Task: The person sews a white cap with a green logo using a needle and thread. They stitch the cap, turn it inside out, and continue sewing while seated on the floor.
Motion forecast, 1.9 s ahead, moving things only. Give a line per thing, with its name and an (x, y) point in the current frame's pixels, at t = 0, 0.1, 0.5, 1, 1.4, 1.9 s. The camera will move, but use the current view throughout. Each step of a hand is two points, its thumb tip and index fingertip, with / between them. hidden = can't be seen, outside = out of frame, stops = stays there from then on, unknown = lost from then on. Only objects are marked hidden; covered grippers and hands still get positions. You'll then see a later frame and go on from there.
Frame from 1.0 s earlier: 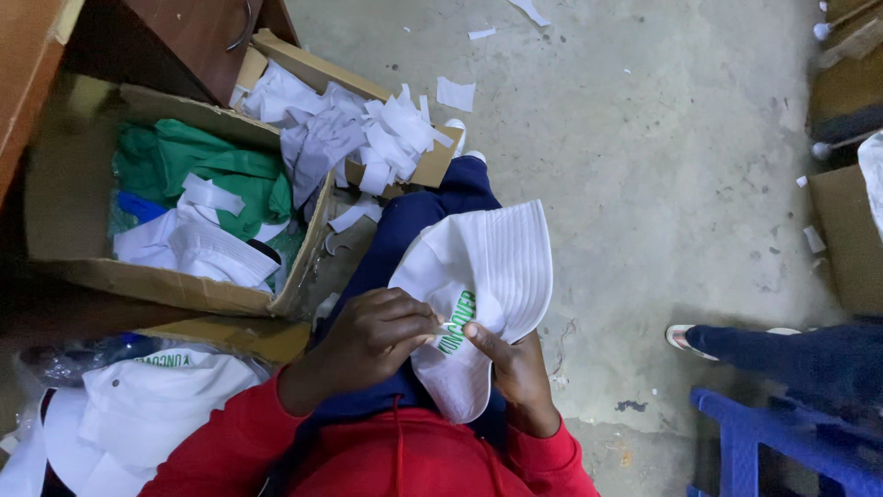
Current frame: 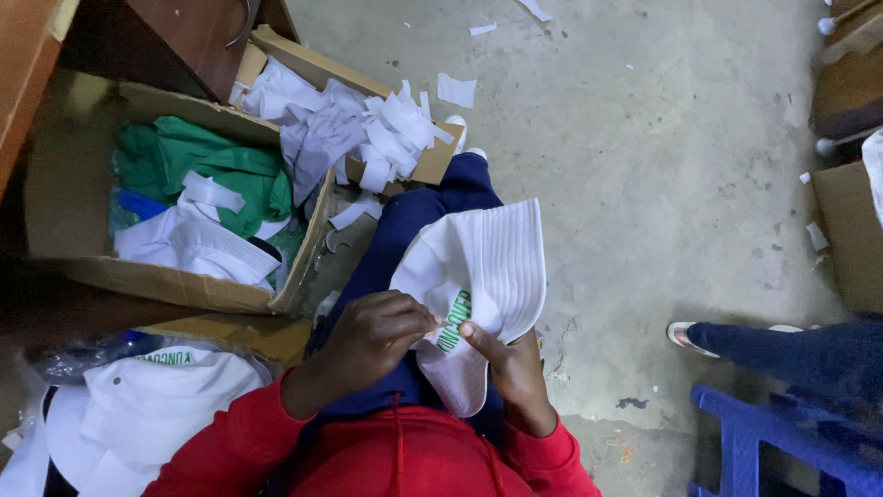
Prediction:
left hand: (431, 336)/(437, 335) (430, 336)/(436, 335) (433, 340)/(442, 335) (437, 339)/(438, 340) (441, 355)/(444, 348) (431, 347)/(446, 341)

